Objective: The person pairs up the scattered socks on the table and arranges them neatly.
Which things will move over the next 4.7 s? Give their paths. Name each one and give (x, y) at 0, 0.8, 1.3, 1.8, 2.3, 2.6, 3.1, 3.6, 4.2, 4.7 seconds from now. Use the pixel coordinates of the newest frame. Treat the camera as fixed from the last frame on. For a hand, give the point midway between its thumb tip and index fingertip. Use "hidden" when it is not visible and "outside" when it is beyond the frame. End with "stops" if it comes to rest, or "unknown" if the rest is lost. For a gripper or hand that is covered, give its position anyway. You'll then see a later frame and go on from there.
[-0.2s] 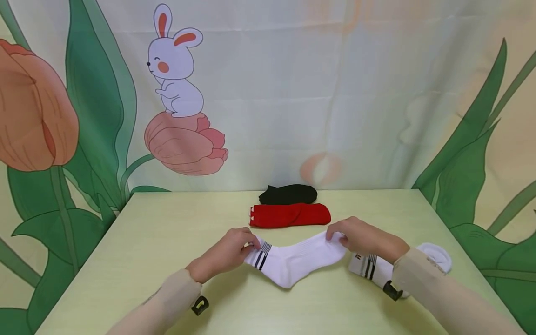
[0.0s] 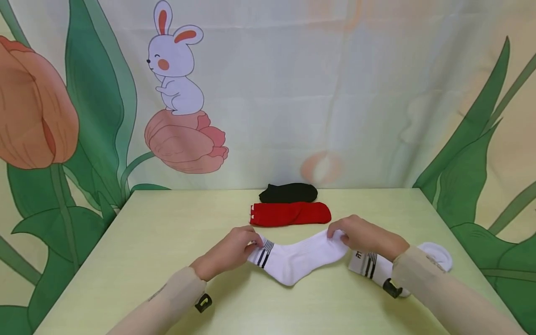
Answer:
left hand: (255, 239) (257, 241) (259, 245) (259, 246) (259, 245) (259, 244) (259, 244) (259, 244) (260, 245) (267, 239)

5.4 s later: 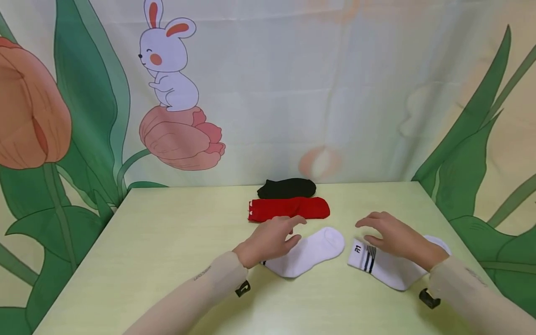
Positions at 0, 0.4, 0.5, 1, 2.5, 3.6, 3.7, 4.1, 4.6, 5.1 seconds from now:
white sock with black stripes: (397, 271) (397, 271) (397, 271) (397, 271) (397, 271) (392, 268) (391, 268) (389, 270) (391, 274) (388, 279)
left hand: (293, 225) (313, 223) (317, 223) (336, 227) (353, 241) (351, 248) (351, 248) (351, 247) (351, 247) (348, 241)
right hand: (344, 226) (357, 226) (360, 227) (372, 227) (396, 238) stops

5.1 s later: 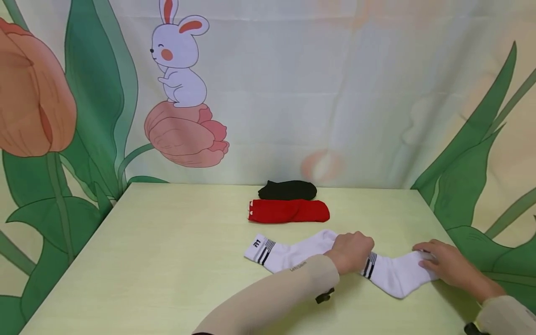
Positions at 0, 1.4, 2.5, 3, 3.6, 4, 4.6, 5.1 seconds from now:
white sock with black stripes: (401, 274) (393, 262) (370, 250) (358, 246) (344, 244) (331, 242) (318, 243) (308, 246)
left hand: (347, 245) (342, 241) (322, 228) (309, 224) (297, 223) (286, 224) (272, 224) (262, 226)
right hand: (394, 247) (393, 237) (376, 224) (369, 222) (356, 221) (346, 219) (333, 220) (325, 222)

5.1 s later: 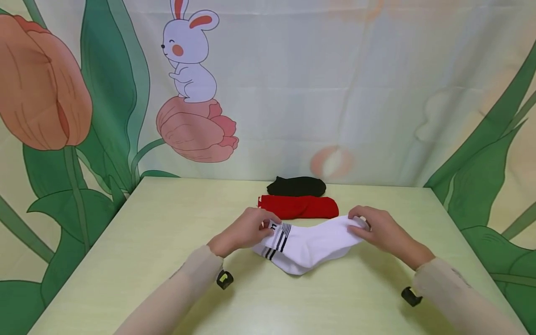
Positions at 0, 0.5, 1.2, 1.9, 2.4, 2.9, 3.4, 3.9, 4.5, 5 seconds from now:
white sock with black stripes: (316, 243) (306, 246) (304, 248) (304, 249) stops
left hand: (270, 222) (263, 224) (262, 228) (263, 230) (264, 230) (263, 230) (264, 230) (263, 230) (265, 233) (266, 242)
right hand: (334, 219) (325, 221) (322, 224) (323, 227) (322, 229) (321, 229) (321, 229) (320, 227) (315, 235) (314, 243)

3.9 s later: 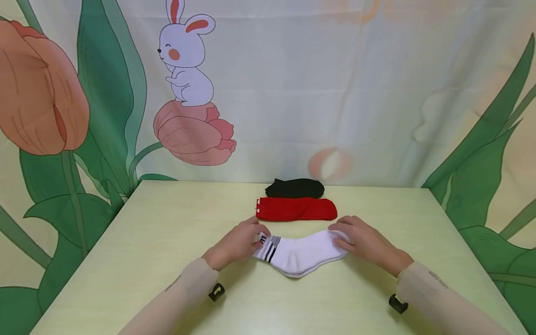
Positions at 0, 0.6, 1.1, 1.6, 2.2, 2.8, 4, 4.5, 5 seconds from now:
white sock with black stripes: (298, 275) (298, 275) (298, 276) (297, 275) (297, 270) (296, 261) (296, 255) stops
white sock with black stripes: (301, 252) (301, 253) (300, 254) (300, 253) (300, 249) (298, 242) (298, 236) stops
left hand: (261, 233) (263, 235) (264, 245) (265, 246) (265, 241) (263, 235) (263, 231) stops
right hand: (319, 229) (313, 237) (312, 245) (313, 246) (313, 243) (312, 235) (311, 229) stops

